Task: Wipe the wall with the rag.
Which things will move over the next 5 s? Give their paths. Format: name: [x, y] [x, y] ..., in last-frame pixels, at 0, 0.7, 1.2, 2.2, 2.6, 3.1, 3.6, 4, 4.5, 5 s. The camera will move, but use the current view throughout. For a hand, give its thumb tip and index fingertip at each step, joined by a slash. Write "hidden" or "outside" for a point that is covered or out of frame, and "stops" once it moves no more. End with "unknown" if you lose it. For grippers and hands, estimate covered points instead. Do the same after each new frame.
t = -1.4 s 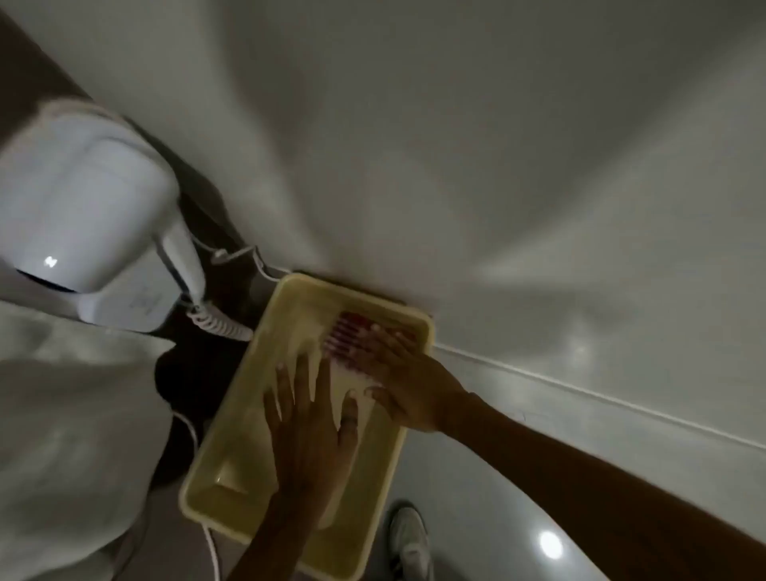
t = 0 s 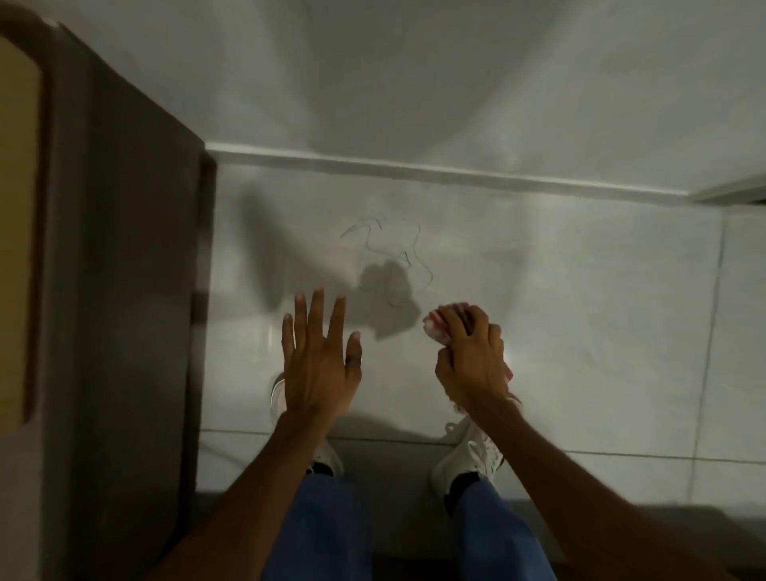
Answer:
red and white checked rag: [464, 338] [433, 242] [415, 286] [376, 219] [374, 294] [352, 242] [345, 213] [402, 237] [420, 281] [373, 257]
left hand: [356, 335]/[338, 296] [340, 276]/[326, 249] stops
right hand: [445, 355]/[444, 312] [408, 246]/[422, 218] [393, 290]/[403, 261] [354, 220]/[366, 192] [351, 304]/[353, 274] [335, 258]/[329, 228] [324, 222]/[323, 192] [388, 245]/[385, 218] [396, 279]/[414, 251] [354, 273]/[344, 246]

